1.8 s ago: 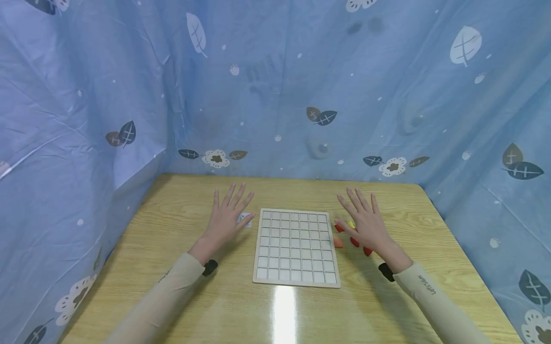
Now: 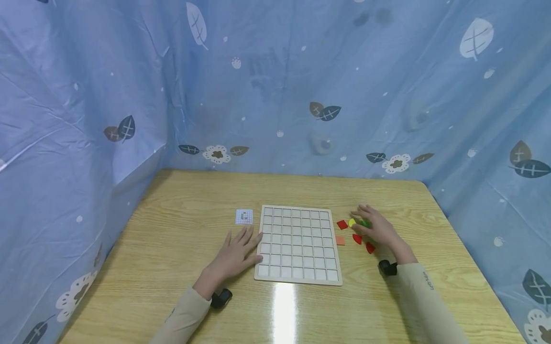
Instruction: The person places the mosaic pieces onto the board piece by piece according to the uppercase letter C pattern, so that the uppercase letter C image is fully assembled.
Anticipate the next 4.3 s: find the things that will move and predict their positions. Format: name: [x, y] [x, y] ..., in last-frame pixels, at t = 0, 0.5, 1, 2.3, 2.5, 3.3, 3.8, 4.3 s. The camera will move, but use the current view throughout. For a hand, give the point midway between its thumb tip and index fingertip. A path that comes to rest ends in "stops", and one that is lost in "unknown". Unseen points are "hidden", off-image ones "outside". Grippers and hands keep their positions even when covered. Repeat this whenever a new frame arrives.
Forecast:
yellow quarter-circle mosaic piece: [352, 223] [352, 223] [351, 221] [320, 211] [313, 211] [292, 217] [289, 219] [289, 221]
right hand: [354, 221] [357, 224] [356, 221] [324, 212] [317, 212] [295, 218] [292, 221] [291, 222]

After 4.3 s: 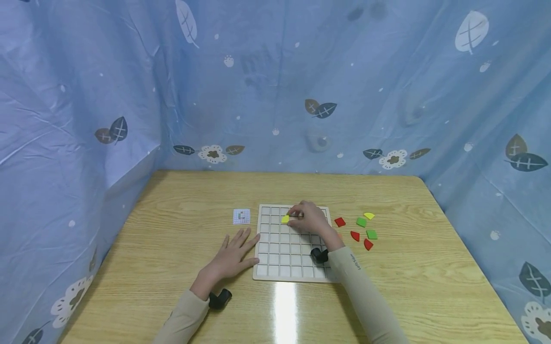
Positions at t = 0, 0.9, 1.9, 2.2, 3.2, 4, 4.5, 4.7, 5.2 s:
red square mosaic piece: [340, 223] [340, 223] [340, 223] [340, 223] [339, 220] [323, 216] [306, 217] [301, 218] [294, 218]
right hand: [288, 221] [297, 219] [334, 216] [341, 220] [344, 222] [327, 219] [310, 219] [304, 219] [297, 220]

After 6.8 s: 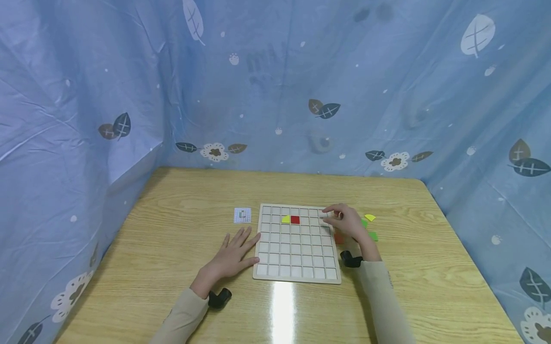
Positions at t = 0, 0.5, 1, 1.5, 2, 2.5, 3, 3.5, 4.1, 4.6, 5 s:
yellow quarter-circle mosaic piece: [370, 217] [370, 217] [370, 217] [370, 217] [371, 217] [369, 215] [352, 213] [331, 214] [315, 217] [309, 217] [306, 219]
right hand: [325, 217] [346, 219] [365, 219] [373, 217] [373, 219] [370, 218] [354, 217] [332, 217] [315, 219] [309, 221] [310, 222]

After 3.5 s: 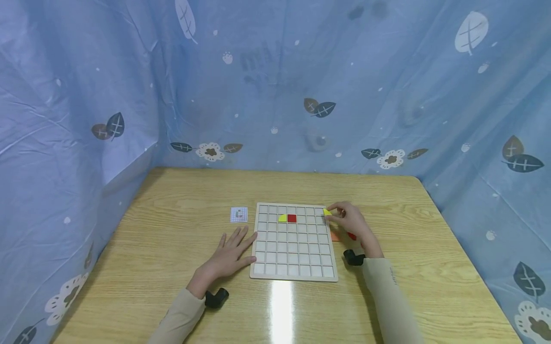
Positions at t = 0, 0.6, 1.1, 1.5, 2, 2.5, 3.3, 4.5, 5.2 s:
yellow quarter-circle mosaic piece: [327, 212] [312, 215] [305, 216] [303, 218] stops
right hand: [329, 215] [312, 218] [305, 219] [306, 221] [305, 222] [307, 221] [336, 219] [364, 223] [359, 220]

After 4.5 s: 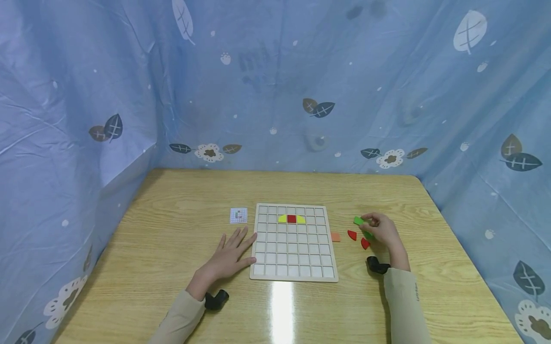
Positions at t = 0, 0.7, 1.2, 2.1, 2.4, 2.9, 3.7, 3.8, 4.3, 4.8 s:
green square mosaic piece: [358, 221] [353, 219] [345, 218] [324, 220] [313, 219] [296, 221] [282, 225] stops
right hand: [364, 223] [359, 220] [351, 219] [328, 221] [317, 221] [299, 223] [286, 228] stops

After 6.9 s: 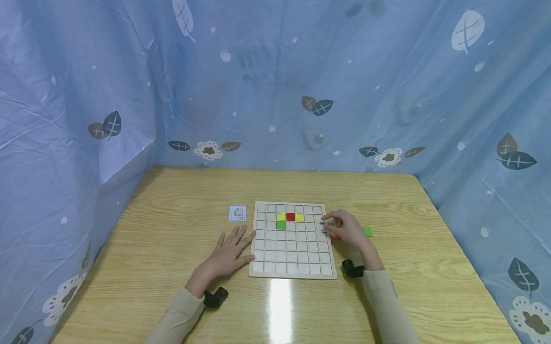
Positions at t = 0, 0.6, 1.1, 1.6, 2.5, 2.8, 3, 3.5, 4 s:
green square mosaic piece: [368, 231] [368, 231] [368, 231] [368, 231] [367, 231] [364, 229] [361, 229] [350, 228] [335, 226]
right hand: [325, 225] [345, 224] [356, 227] [366, 230] [372, 233] [370, 231] [367, 231] [355, 231] [340, 229]

